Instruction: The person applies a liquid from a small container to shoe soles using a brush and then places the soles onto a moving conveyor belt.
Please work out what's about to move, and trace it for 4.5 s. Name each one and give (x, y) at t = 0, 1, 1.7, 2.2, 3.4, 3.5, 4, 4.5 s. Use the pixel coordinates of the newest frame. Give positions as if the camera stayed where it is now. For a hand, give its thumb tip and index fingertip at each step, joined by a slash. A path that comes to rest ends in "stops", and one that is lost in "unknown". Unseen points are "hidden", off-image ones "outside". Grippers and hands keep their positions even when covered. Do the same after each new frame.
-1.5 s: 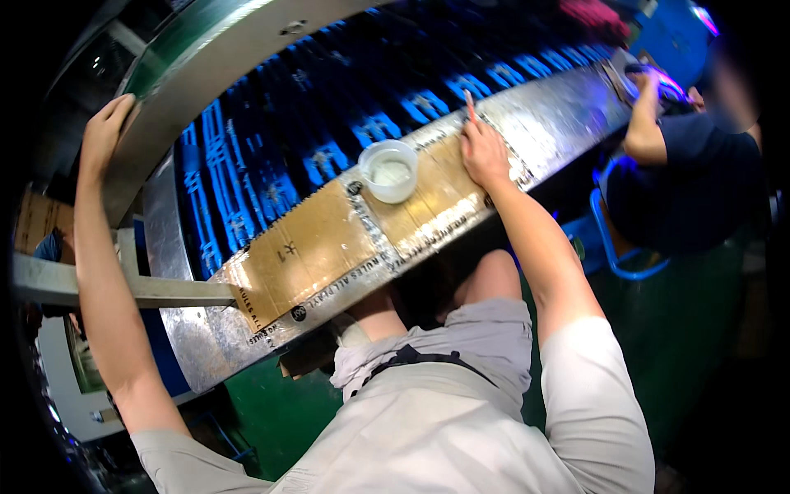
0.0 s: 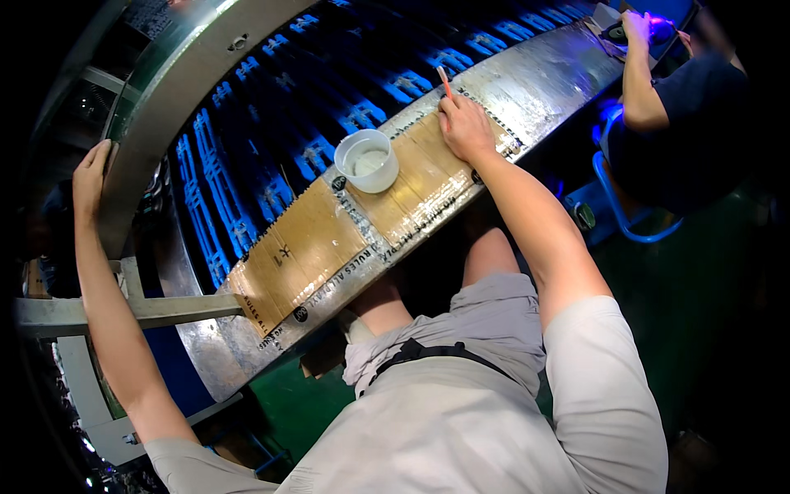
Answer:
left hand: (105, 144)/(108, 142) (99, 151)/(102, 149) (97, 152)/(101, 149) (98, 149)/(99, 149) (128, 129)/(129, 134) (127, 128)/(129, 134) (127, 123)/(130, 136) (115, 138)/(124, 144)
right hand: (442, 114)/(443, 109) (435, 114)/(438, 107) (436, 115)/(434, 108) (437, 116)/(439, 108) (459, 113)/(458, 108) (459, 112)/(459, 108) (451, 107)/(449, 85) (459, 125)/(452, 106)

